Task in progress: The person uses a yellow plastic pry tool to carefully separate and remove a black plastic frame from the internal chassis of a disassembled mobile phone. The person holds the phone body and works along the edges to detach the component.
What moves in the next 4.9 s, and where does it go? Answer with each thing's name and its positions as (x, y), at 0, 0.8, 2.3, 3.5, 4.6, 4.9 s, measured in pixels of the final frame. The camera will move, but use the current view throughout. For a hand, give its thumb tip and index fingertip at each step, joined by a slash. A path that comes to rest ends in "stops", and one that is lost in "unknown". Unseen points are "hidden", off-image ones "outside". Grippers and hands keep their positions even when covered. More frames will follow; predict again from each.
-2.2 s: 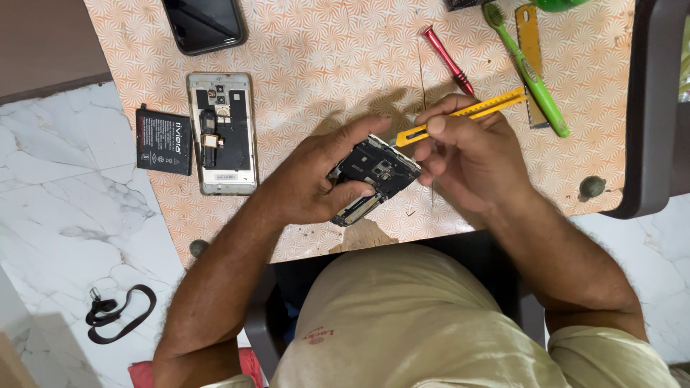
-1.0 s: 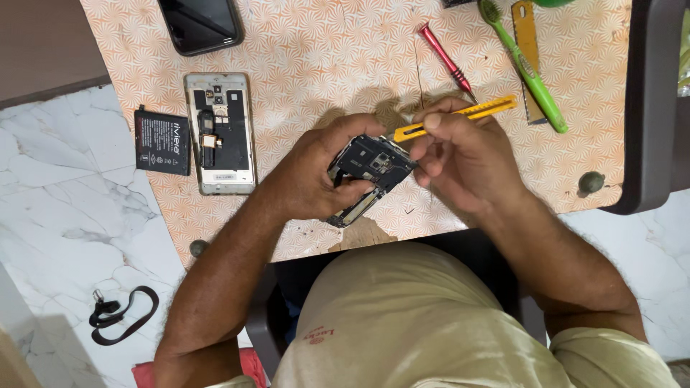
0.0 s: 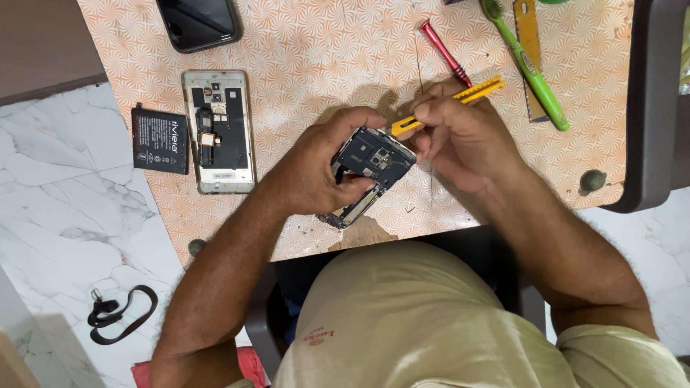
disassembled phone chassis with black plastic frame: (364, 176) (360, 177) (349, 199) (348, 202) (354, 192) (348, 194)
yellow utility knife (pry tool): (446, 107) (495, 156) (484, 238) (457, 263) (449, 273) (454, 238)
left hand: (369, 185)/(381, 121) (364, 190)/(366, 135) (355, 228)/(381, 188) (359, 216)/(381, 196) (361, 216)/(386, 187) (363, 214)/(381, 186)
right hand: (426, 111)/(424, 108) (452, 155)/(461, 144) (433, 225)/(441, 210) (406, 244)/(410, 234) (397, 240)/(396, 235) (395, 223)/(400, 210)

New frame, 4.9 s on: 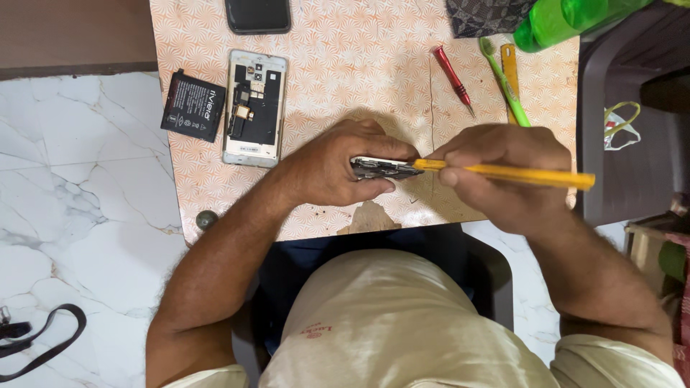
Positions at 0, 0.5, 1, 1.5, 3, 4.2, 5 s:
disassembled phone chassis with black plastic frame: (385, 169) (391, 169) (395, 171) (397, 169) (404, 161) (396, 140) (405, 148)
yellow utility knife (pry tool): (501, 172) (508, 188) (486, 184) (482, 188) (514, 143) (464, 113) (468, 123)
left hand: (393, 191)/(419, 159) (395, 194)/(425, 159) (395, 197)/(422, 156) (396, 196)/(422, 160) (407, 193)/(429, 158) (387, 162)/(423, 101) (390, 162)/(419, 124)
right hand: (448, 170)/(456, 155) (450, 180)/(458, 166) (433, 179)/(441, 164) (430, 184)/(437, 167) (453, 147)/(466, 135) (395, 146)/(442, 95) (401, 137)/(455, 103)

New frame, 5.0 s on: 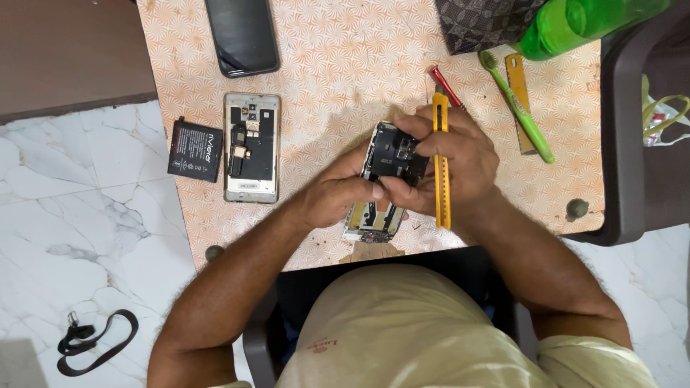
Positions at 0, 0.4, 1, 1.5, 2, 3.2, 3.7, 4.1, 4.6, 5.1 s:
disassembled phone chassis with black plastic frame: (386, 181) (385, 183) (384, 181) (390, 188) (393, 196) (377, 191) (369, 186) (364, 187) (370, 184) (371, 184)
yellow utility knife (pry tool): (442, 160) (447, 166) (450, 168) (455, 163) (456, 164) (464, 164) (461, 176) (463, 178) stops
left hand: (375, 192)/(405, 151) (375, 194)/(397, 174) (376, 192)/(397, 172) (384, 196)/(407, 160) (381, 177)/(412, 142) (356, 174)/(389, 153) (340, 165)/(396, 146) (330, 174)/(357, 159) (334, 171)/(384, 163) (343, 166)/(394, 161)
right hand: (379, 173)/(425, 142) (380, 185)/(431, 154) (380, 188)/(430, 160) (390, 194)/(436, 154) (394, 190)/(438, 152) (392, 204)/(445, 153) (395, 204)/(444, 164) (393, 208)/(448, 167) (394, 202)/(447, 163) (399, 205)/(450, 164)

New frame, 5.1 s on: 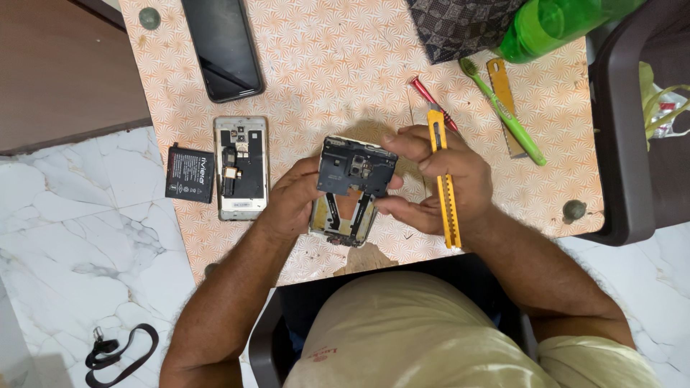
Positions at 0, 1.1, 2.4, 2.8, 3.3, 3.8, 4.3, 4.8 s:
disassembled phone chassis with black plastic frame: (351, 191) (337, 183) (341, 178) (342, 178) (340, 175) (338, 174) (326, 176) (320, 176)
yellow utility knife (pry tool): (444, 177) (444, 194) (456, 156) (457, 153) (464, 142) (459, 152) (437, 127) (424, 153)
left hand: (322, 176)/(375, 167) (303, 160)/(360, 157) (305, 158)/(364, 146) (310, 158)/(365, 151) (307, 158)/(362, 139) (306, 155)/(360, 140) (295, 162)/(343, 134) (288, 164)/(334, 132)
right hand: (383, 210)/(424, 166) (425, 185)/(422, 161) (426, 154)/(427, 143) (427, 153)/(429, 143) (450, 140)/(433, 127) (436, 145)/(433, 139) (445, 137)/(444, 101) (425, 152)/(408, 142)

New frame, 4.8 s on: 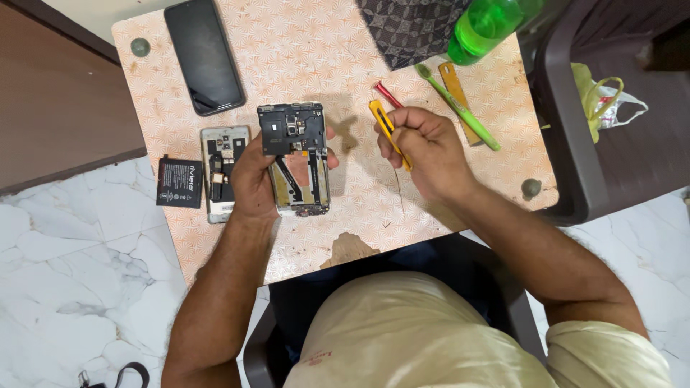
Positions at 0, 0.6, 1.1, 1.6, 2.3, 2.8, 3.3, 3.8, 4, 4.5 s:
yellow utility knife (pry tool): (391, 135) (388, 138) (382, 139) (393, 106) (412, 123) (416, 128) (415, 124) (416, 125) (416, 125) (409, 110)
left hand: (264, 144)/(306, 118) (262, 144)/(307, 121) (264, 148)/(310, 123) (265, 150)/(310, 125) (264, 148)/(315, 129) (263, 142)/(317, 127) (270, 138)/(321, 139) (275, 139)/(325, 140) (275, 139)/(326, 141) (279, 137)/(329, 133)
right hand: (393, 134)/(375, 126) (386, 133)/(372, 133) (383, 135)/(370, 136) (391, 134)/(372, 88) (394, 121)/(377, 105) (389, 129)/(387, 117) (387, 116)/(390, 113) (388, 123)/(387, 116) (387, 122)/(387, 117) (391, 112)/(386, 106)

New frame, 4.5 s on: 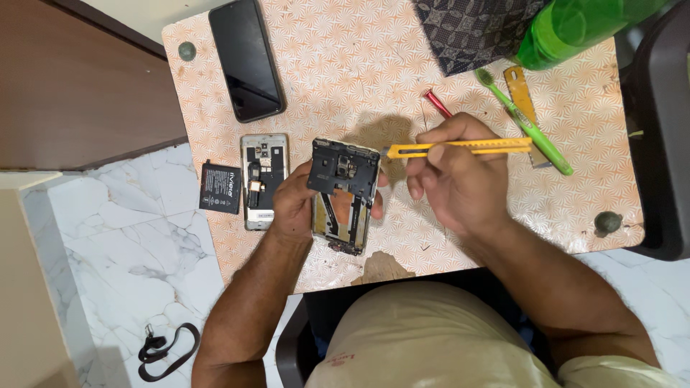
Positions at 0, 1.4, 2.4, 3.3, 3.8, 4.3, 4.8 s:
disassembled phone chassis with black plastic frame: (343, 195) (347, 188) (350, 189) (357, 184) (353, 190) (356, 191) (358, 201)
yellow utility knife (pry tool): (459, 149) (440, 134) (441, 130) (448, 131) (455, 133) (472, 138) (472, 150)
left hand: (313, 175)/(366, 167) (322, 167)/(367, 154) (319, 168)/(372, 158) (328, 174)/(355, 161) (321, 168)/(374, 163) (326, 178)/(369, 164) (329, 188)/(376, 174)
right hand: (438, 149)/(432, 142) (433, 134)/(422, 129) (435, 131)/(427, 128) (443, 128)/(433, 125) (445, 133)/(434, 129) (461, 138)/(449, 130) (464, 152)/(450, 151)

